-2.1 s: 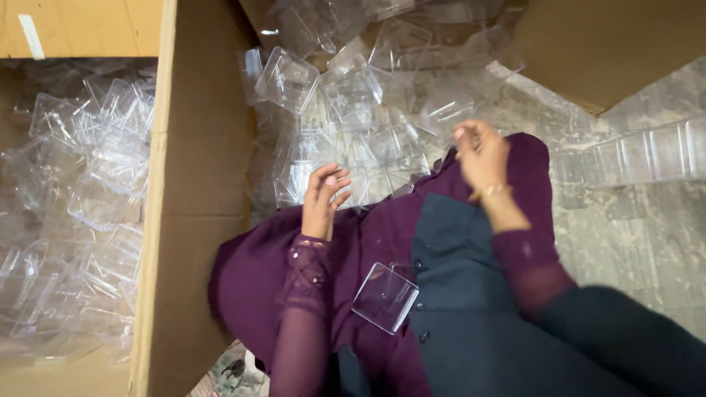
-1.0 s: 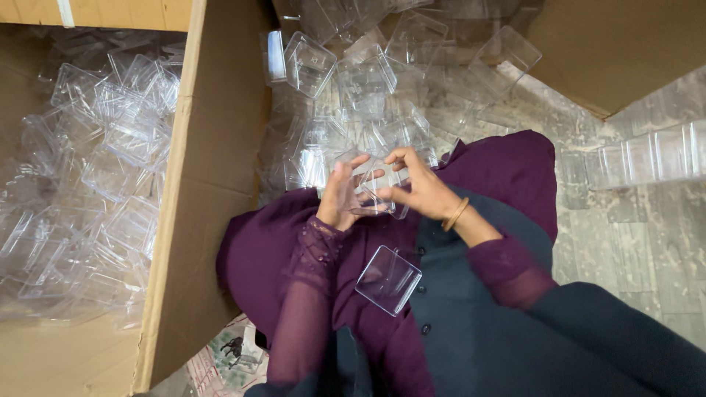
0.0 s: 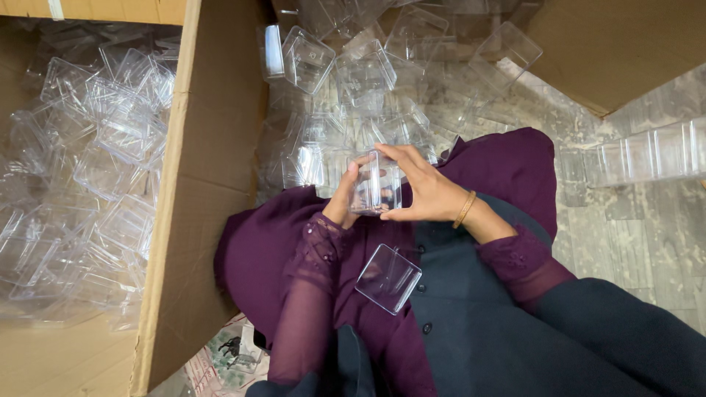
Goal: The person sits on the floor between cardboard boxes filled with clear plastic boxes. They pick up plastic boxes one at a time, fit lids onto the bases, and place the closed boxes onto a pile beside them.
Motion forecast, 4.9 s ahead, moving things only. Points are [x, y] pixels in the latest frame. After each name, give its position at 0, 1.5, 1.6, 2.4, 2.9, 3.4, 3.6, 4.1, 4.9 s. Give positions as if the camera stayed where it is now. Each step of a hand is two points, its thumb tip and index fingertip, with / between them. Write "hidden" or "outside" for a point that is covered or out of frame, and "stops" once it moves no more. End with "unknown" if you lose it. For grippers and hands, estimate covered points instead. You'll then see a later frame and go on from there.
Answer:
clear plastic box base: [366, 184] [367, 193] [368, 193] [375, 186] [375, 186] [377, 186] [378, 185] [380, 188] [372, 180]
clear plastic box lid: [387, 182] [389, 192] [390, 192] [398, 194] [399, 194] [401, 193] [401, 193] [398, 194] [375, 175]
left hand: [351, 162]/[375, 155] [351, 168]/[376, 164] [353, 167]/[376, 160] [389, 215]/[366, 139] [391, 216]/[368, 138] [393, 217]/[368, 138] [396, 217]/[369, 137] [396, 218]/[371, 141] [345, 160]/[356, 151]
right hand: [386, 219]/[377, 143] [386, 230]/[378, 155] [387, 228]/[380, 155] [398, 216]/[389, 143] [398, 221]/[387, 148] [399, 223]/[388, 148] [399, 224]/[388, 149] [397, 220]/[387, 152] [381, 201]/[383, 160]

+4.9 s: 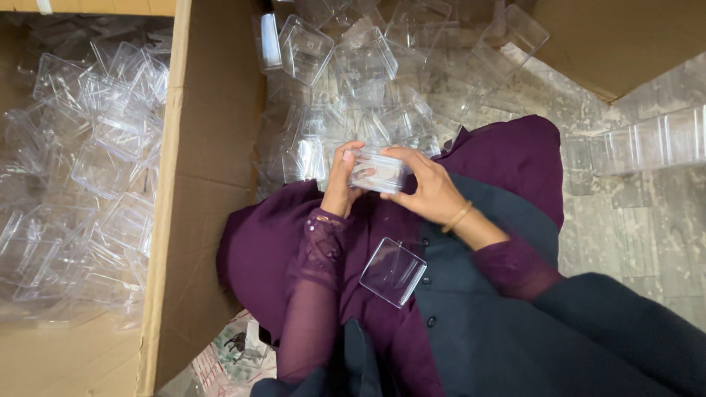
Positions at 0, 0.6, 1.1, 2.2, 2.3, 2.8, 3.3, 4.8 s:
clear plastic box base: [375, 173] [703, 148] outside hidden hidden hidden hidden hidden
clear plastic box lid: [378, 169] outside outside hidden hidden hidden hidden hidden
row of closed clear plastic boxes: [654, 140] [654, 140] outside outside outside hidden hidden hidden
left hand: [347, 153]/[358, 143] [366, 181]/[365, 160] [362, 187]/[362, 171] [366, 190]/[366, 175] [366, 188]/[367, 175] [370, 185]/[371, 173] [375, 181]/[376, 168] [291, 128]/[265, 139]
right hand: [385, 195]/[387, 153] [671, 151]/outside outside [622, 124]/[684, 128] [628, 107]/[690, 107] outside/[675, 32] [588, 130]/[593, 121] [379, 165]/[375, 147]

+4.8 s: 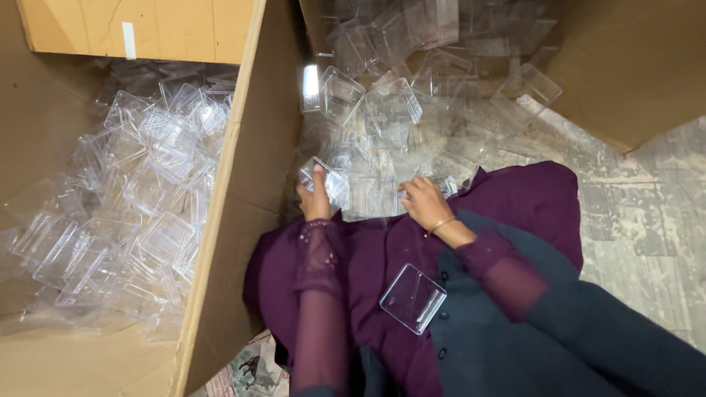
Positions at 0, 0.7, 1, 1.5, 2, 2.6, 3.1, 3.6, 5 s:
clear plastic box base: [323, 180] [369, 213] [379, 209] [381, 211] [390, 216] [648, 171] [629, 188] [611, 204] [611, 204]
clear plastic box lid: [399, 196] [399, 221] [414, 208] [407, 211] [405, 216] [658, 167] [640, 185] [624, 202] [624, 202]
clear plastic box base: [340, 96] [340, 96] [340, 96] [340, 96] [340, 96] [340, 96] [334, 86] [337, 141] [384, 200]
left hand: [320, 162]/[294, 171] [349, 193]/[374, 185] [353, 189]/[375, 184] [363, 189]/[388, 183] [367, 192]/[393, 186] [375, 195]/[367, 179] [327, 91]/[295, 85] [349, 168]/[322, 152] [367, 182]/[388, 175]
right hand: [401, 198]/[397, 182] [393, 236]/[399, 198] [405, 240]/[411, 172] [402, 243]/[398, 169] [401, 248]/[395, 176] [602, 185]/[680, 153] [591, 180]/[611, 164] [406, 214]/[398, 180] [405, 231]/[394, 159]

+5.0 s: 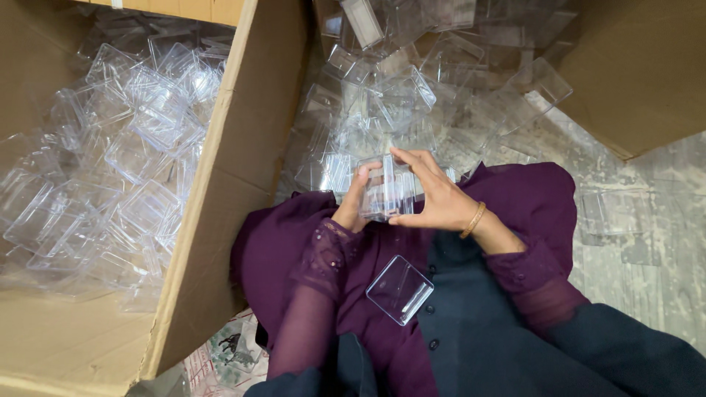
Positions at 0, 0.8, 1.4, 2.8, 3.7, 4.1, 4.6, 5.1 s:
clear plastic box base: [377, 189] [383, 196] [629, 214] [622, 212] stops
clear plastic box lid: [402, 185] [401, 195] [644, 214] [634, 211] stops
clear plastic box base: hidden hidden [358, 92] [335, 157] [364, 182] [368, 183] [371, 186] [379, 196]
clear plastic box lid: hidden hidden hidden [422, 162] [414, 169] [404, 176] [391, 182] [395, 193]
left hand: [362, 169]/[383, 163] [372, 174]/[391, 170] [368, 105]/[358, 91] [313, 163]/[316, 143] [330, 155]/[357, 147] [343, 156]/[373, 154] [354, 161]/[380, 157] [369, 166]/[378, 161]
right hand: [395, 223]/[391, 148] [392, 232]/[395, 156] [597, 233]/[671, 204] [408, 208]/[411, 160] [436, 169]/[431, 153] [398, 203]/[408, 135] [384, 227]/[378, 143] [391, 231]/[386, 154]

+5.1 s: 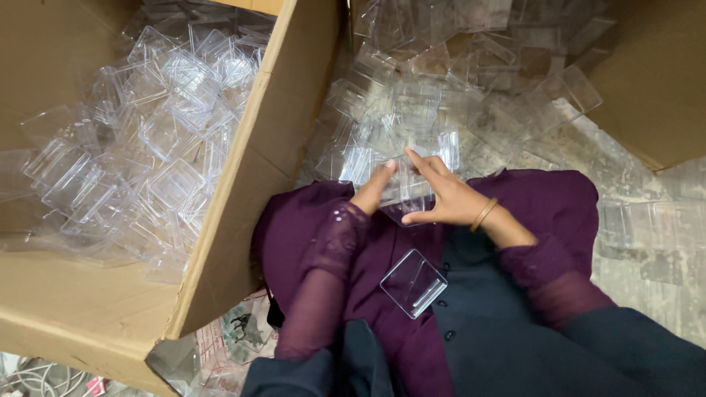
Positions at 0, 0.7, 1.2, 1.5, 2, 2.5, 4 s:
clear plastic box base: [399, 190] [402, 186] [445, 218] [652, 201] [674, 227] [666, 229] [666, 229]
clear plastic box lid: [415, 187] [407, 182] [451, 215] [665, 199] [689, 227] [680, 229] [680, 229]
clear plastic box base: hidden hidden hidden hidden [378, 134] [360, 139] [389, 173]
left hand: [391, 160]/[398, 157] [382, 162]/[392, 161] [437, 198]/[446, 179] [412, 147]/[402, 116] [387, 153]/[393, 122] [354, 128]/[354, 128] [370, 156]/[382, 142]
right hand: [408, 225]/[409, 149] [400, 209]/[413, 169] [457, 223]/[455, 185] [617, 218]/[687, 180] [651, 232]/outside [562, 188]/[578, 172] [414, 203]/[431, 149]

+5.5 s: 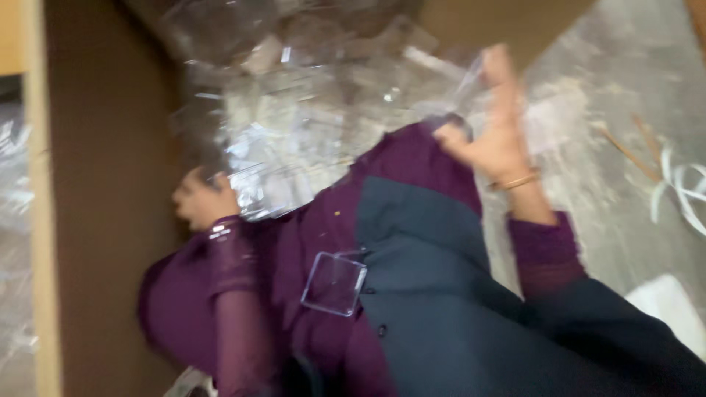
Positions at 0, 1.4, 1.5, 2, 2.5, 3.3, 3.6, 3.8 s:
clear plastic box base: [463, 97] [546, 121] stops
clear plastic box lid: [473, 94] [556, 117] stops
clear plastic box base: [207, 154] [228, 158] [223, 157] [194, 170] [271, 178] [294, 189] stops
clear plastic box lid: hidden hidden hidden [262, 178] [290, 162] [313, 182] stops
left hand: [225, 179]/[200, 174] [245, 173]/[248, 164] [249, 170]/[253, 159] [170, 193]/[178, 173] [255, 177]/[268, 164] [276, 178]/[293, 159] stops
right hand: [445, 134]/[494, 62] [367, 137]/[367, 98] [365, 122]/[374, 88] [268, 206]/[236, 181] [309, 186]/[304, 157] [318, 221]/[294, 143] [319, 226]/[291, 149] [317, 229]/[290, 152]

